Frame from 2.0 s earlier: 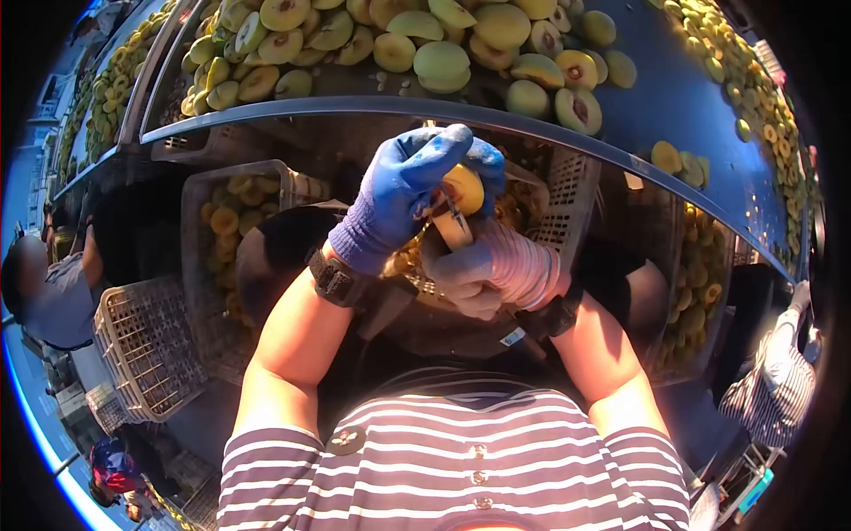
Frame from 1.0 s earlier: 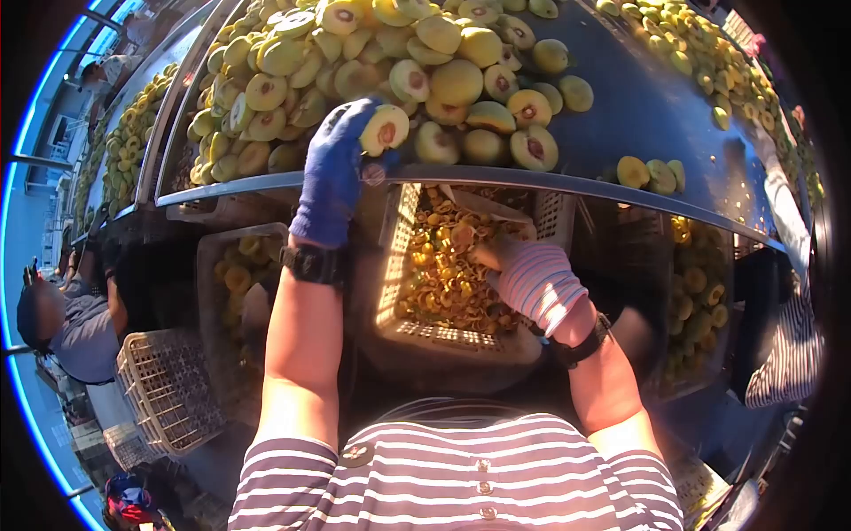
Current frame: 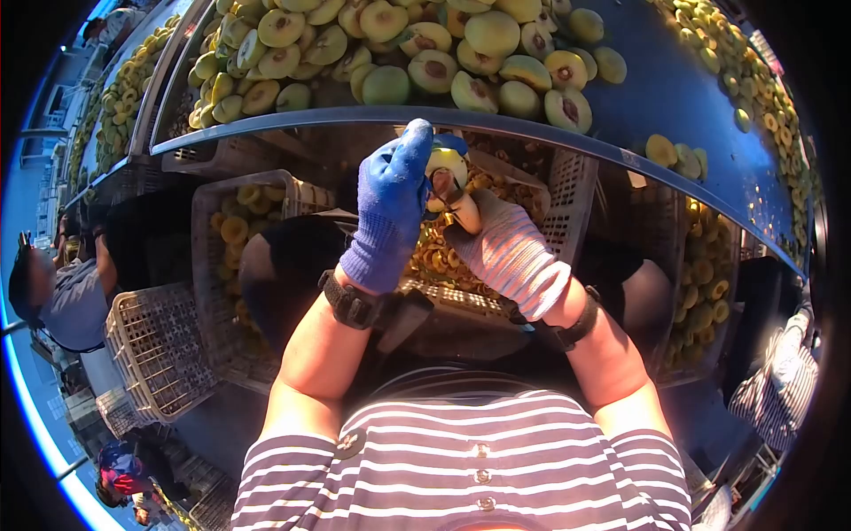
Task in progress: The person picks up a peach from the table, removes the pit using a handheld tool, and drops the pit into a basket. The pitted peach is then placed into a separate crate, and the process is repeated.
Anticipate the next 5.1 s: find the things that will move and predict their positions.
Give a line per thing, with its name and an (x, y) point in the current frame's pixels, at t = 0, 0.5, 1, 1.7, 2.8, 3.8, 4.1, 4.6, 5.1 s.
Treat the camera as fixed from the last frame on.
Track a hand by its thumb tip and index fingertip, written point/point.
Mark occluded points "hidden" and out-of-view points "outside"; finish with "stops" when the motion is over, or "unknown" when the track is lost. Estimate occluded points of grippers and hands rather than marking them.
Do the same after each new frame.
wooden-handled pitting tool: (461, 207) (454, 211) (442, 209) (441, 205) (508, 235) (481, 192) (447, 198) stops
yellow-green peach half: (444, 173) (443, 168) (423, 170) (436, 161) (474, 169) hidden hidden hidden hidden
yellow-green peach half: (387, 86) (387, 86) (387, 86) (387, 86) (387, 86) (336, 75) (399, 167) (411, 154) (426, 161)
left hand: (434, 141)/(446, 136) (427, 119)/(435, 150) (374, 117)/(438, 125) (422, 106)/(459, 131) (498, 170)/(491, 120) (321, 63)/(340, 50) (400, 168)/(397, 119) (378, 122)/(421, 101) (404, 131)/(424, 112)
right hand: (449, 238)/(453, 206) (435, 228)/(440, 212) (415, 252)/(418, 255) (411, 247)/(419, 245) (505, 290)/(498, 286) (455, 218)/(469, 196) (423, 228)/(425, 192) (418, 240)/(415, 218) (412, 232)/(420, 222)

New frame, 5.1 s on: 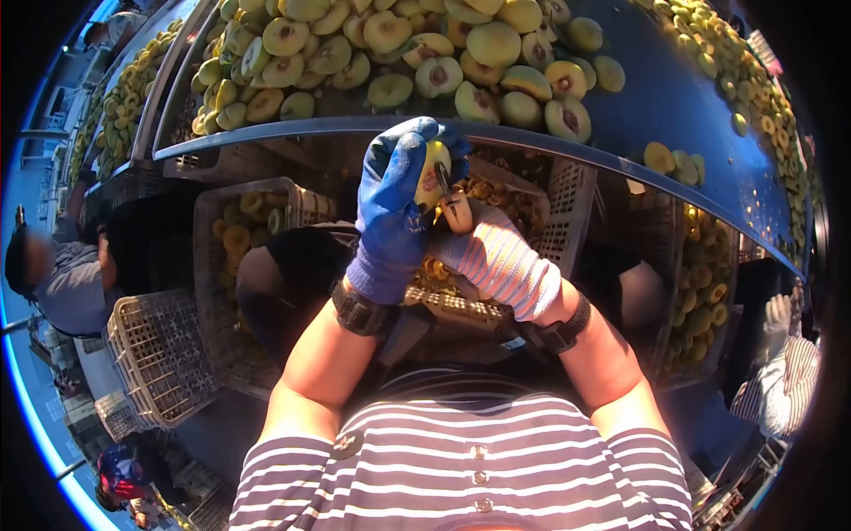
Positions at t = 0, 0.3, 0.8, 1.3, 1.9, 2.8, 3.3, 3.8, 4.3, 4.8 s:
wooden-handled pitting tool: (455, 208) (454, 212) (439, 213) (448, 218) (434, 239) (481, 249) (479, 238) (490, 213) (510, 200) (514, 186)
yellow-green peach half: (432, 173) (421, 173) (414, 195) (428, 197) (434, 194) (423, 176) hidden hidden hidden hidden
green peach half: (390, 90) (390, 90) (390, 90) (390, 90) (390, 90) (390, 90) (390, 90) (258, 110) hidden hidden
yellow-green peach half: (437, 76) (437, 76) (437, 76) (437, 76) (437, 76) (437, 76) (437, 76) (437, 76) (443, 73) (426, 100)
left hand: (411, 143)/(429, 124) (429, 161)/(427, 135) (440, 191)/(438, 152) (450, 184)/(449, 167) (423, 166)/(438, 152) (390, 136)/(443, 128) (347, 99)/(316, 79) (271, 110)/(260, 95) (442, 69)/(419, 58) (420, 93)/(413, 79)
right hand: (418, 241)/(425, 231) (420, 236)/(423, 208) (437, 225)/(442, 211) (450, 226)/(447, 213) (415, 283)/(432, 287) (477, 305)/(482, 302) (473, 267)/(482, 241) (473, 238)/(489, 219) (481, 222)/(499, 212) (480, 207)/(485, 181)

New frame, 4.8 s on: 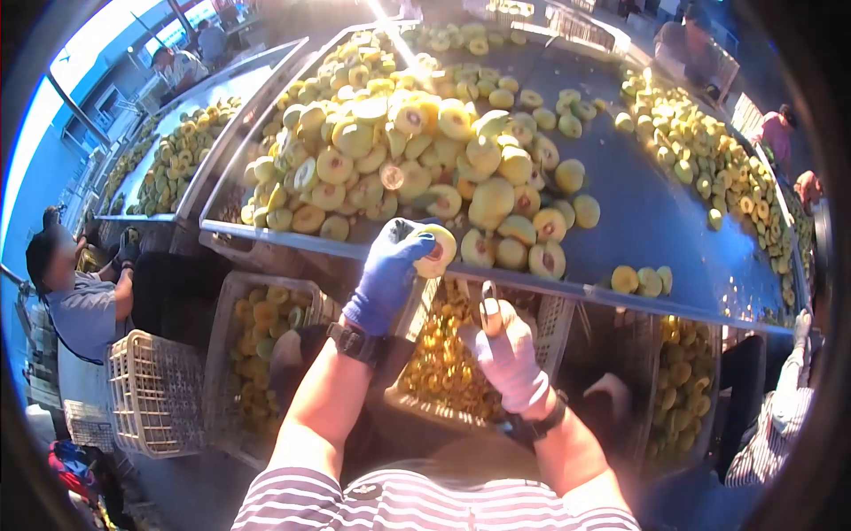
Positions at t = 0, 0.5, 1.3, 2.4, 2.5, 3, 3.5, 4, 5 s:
wooden-handled pitting tool: (491, 315) (438, 328) (430, 333) (468, 355) (483, 357) (512, 316) (441, 329) (434, 330) (488, 362)
yellow-green peach half: (433, 250) (408, 315) (424, 303) (395, 314) (332, 326) hidden hidden hidden hidden
yellow-green peach half: (477, 248) (477, 248) (477, 248) (477, 248) (477, 248) (483, 237) (402, 317) (420, 306) hidden
left hand: (430, 244)/(427, 231) (421, 297)/(424, 284) (417, 274)/(440, 283) (374, 271)/(412, 281) (324, 283)/(347, 288) (494, 243)/(477, 221) (374, 271)/(420, 282) (414, 256)/(438, 282) (296, 278)/(304, 274)
right hand: (465, 330)/(469, 310) (428, 343)/(441, 325) (404, 361)/(410, 361) (462, 379)/(472, 376) (473, 378)/(485, 363) (500, 332)/(504, 318) (419, 349)/(421, 324) (410, 354)/(408, 331) (493, 377)/(501, 365)

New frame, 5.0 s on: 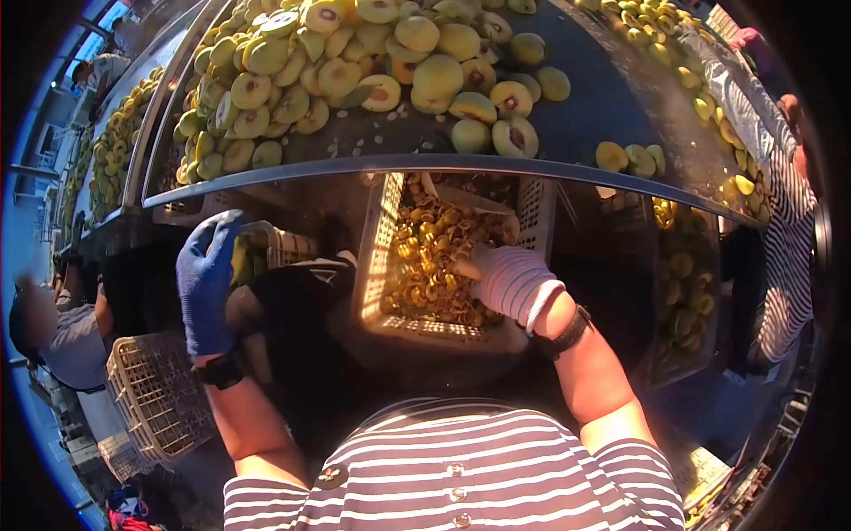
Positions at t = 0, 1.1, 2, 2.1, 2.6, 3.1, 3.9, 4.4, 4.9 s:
wooden-handled pitting tool: (465, 267) (409, 228) (406, 216) (408, 219) (396, 234) (378, 239) (397, 252) (380, 260) (366, 272)
yellow-green peach half: (471, 137) (368, 207) (349, 200) (348, 197) (363, 213) (361, 211) hidden hidden hidden
left hand: (224, 221)/(236, 215) (375, 214)/(364, 172) (368, 216)/(344, 175) (328, 191)/(341, 165) (357, 190)/(366, 178) (334, 175)/(368, 179) (398, 194)/(399, 187) (355, 180)/(379, 202) (369, 207)/(384, 228)
right hand: (474, 284)/(481, 268) (395, 247)/(408, 226) (390, 234)/(395, 219) (388, 242)/(395, 222) (382, 258)/(382, 246) (354, 265)/(358, 257) (367, 276)/(371, 274) (356, 288)/(365, 274) (360, 311)/(387, 300)

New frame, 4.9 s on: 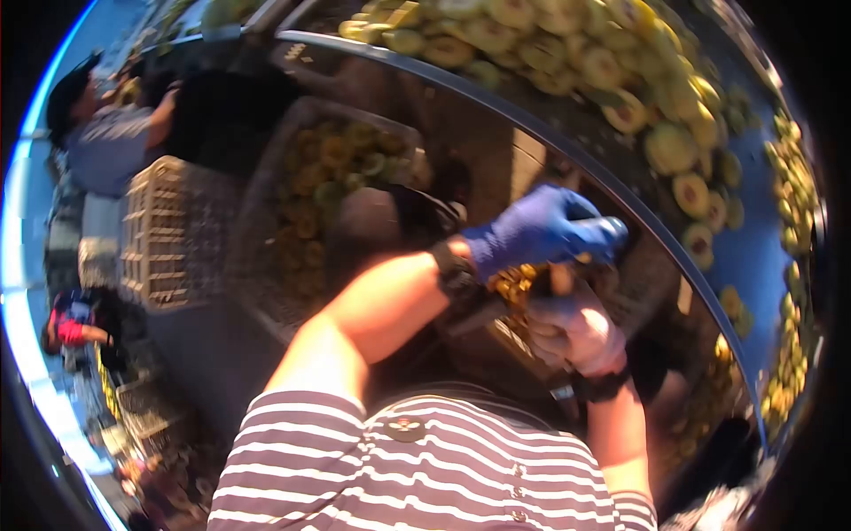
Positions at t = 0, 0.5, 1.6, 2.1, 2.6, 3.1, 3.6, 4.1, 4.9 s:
wooden-handled pitting tool: (561, 277) (601, 302) (662, 258) (679, 268) (643, 238) (601, 238) (570, 248) (565, 253) (571, 268)
yellow-green peach half: (551, 53) (551, 53) (607, 109) (647, 261) (611, 211) (587, 199) (570, 228) (586, 216) (591, 240)
left hand: (620, 232)/(603, 252) (594, 174)/(617, 218) (592, 133)/(608, 92) (646, 263)/(661, 209) (621, 217)/(621, 157) (592, 194)/(612, 165) (588, 221)/(602, 206) (586, 186)/(599, 189) (621, 205)/(608, 231)
right hand: (531, 310)/(563, 316) (576, 344)/(578, 340) (637, 267)/(628, 269) (649, 279)/(641, 247) (611, 241)/(644, 225) (583, 247)/(600, 235) (571, 268)/(583, 248) (543, 268)/(548, 255) (542, 294)/(534, 293)

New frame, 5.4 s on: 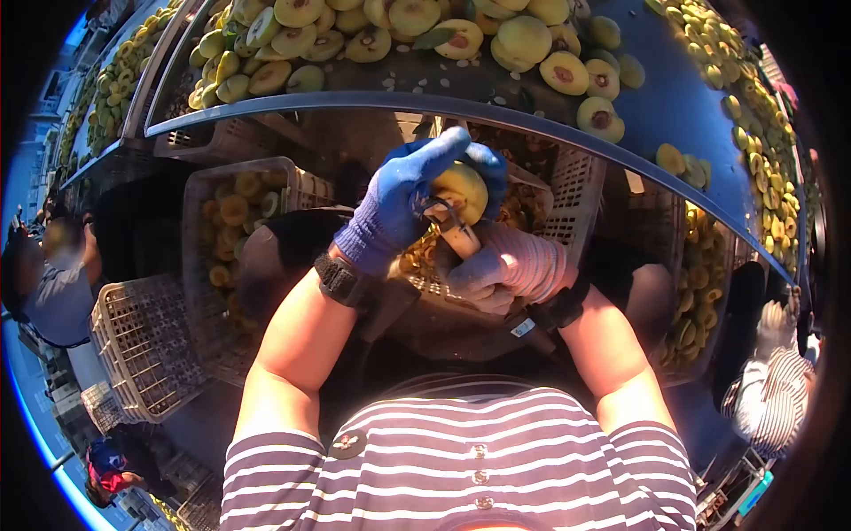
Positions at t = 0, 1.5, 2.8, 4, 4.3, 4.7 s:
wooden-handled pitting tool: (457, 235) (463, 188) (447, 199) (493, 250) (510, 245) (493, 238)
yellow-green peach half: (306, 81) (391, 105) (446, 157) (500, 207) (316, 186) hidden
left hand: (453, 139)/(489, 163) (362, 101)/(394, 56) (447, 111)/(458, 136) (529, 155)/(541, 182) (306, 164)/(330, 124) (269, 76)/(236, 57)
right hand: (452, 288)/(455, 283) (442, 208)/(454, 187) (429, 242)/(429, 241) (487, 302)/(497, 295) (524, 267)/(531, 250) (517, 243)/(513, 236)

